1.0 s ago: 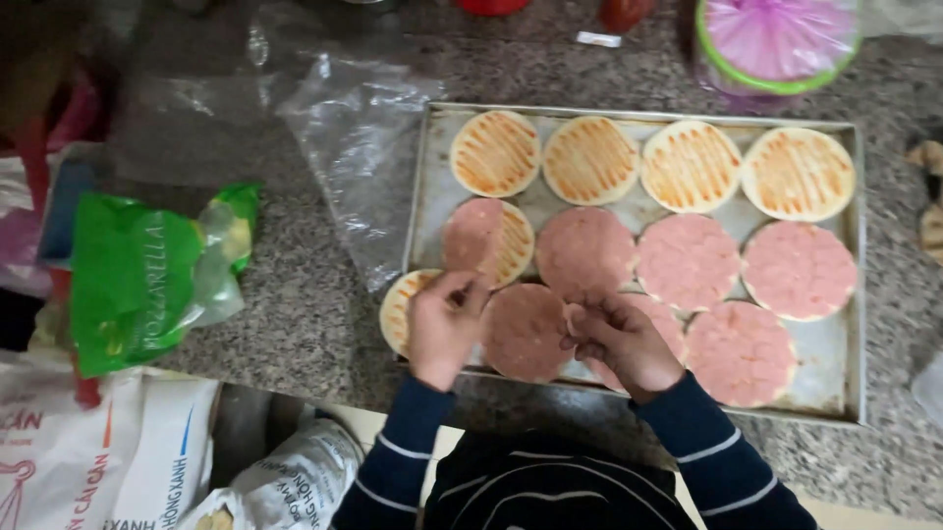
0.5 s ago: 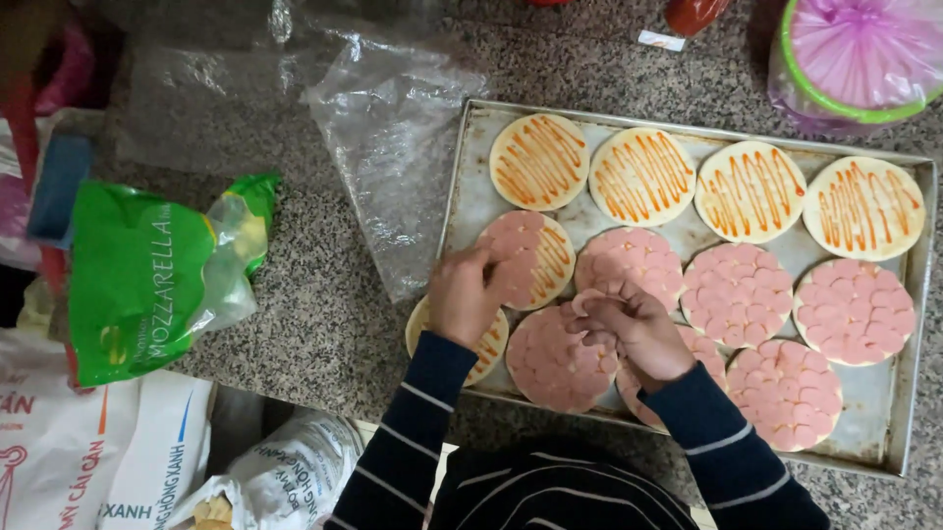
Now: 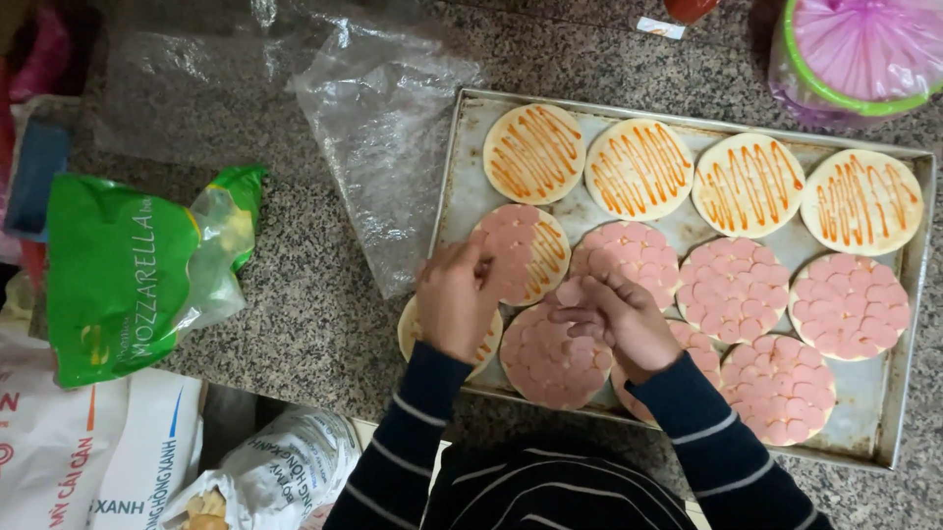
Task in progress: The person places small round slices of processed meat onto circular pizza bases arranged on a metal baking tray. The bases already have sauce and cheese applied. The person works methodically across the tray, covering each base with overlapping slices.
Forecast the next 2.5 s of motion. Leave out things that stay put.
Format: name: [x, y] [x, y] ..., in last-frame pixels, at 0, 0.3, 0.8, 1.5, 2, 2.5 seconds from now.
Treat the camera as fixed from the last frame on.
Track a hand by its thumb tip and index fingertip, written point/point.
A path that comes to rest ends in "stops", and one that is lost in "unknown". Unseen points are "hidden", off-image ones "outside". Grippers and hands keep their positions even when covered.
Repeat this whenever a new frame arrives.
stack of pink meat slices: [575, 293] [583, 295] [610, 278] [614, 275] [602, 293] [612, 287]
round pink meat slice: hidden [571, 288] [534, 227] [551, 221] stops
round pink meat slice: hidden hidden hidden hidden [593, 282] [559, 248]
left hand: [500, 264]/[493, 255] [570, 283]/[564, 271] [550, 225]/[547, 221] [560, 227]/[540, 229] [597, 284]/[588, 279] [570, 241]/[562, 243]
right hand: [582, 281]/[571, 285] [590, 281]/[580, 279] [616, 274]/[607, 270] [615, 269]/[607, 268] [591, 285]/[589, 278] [606, 283]/[598, 280]

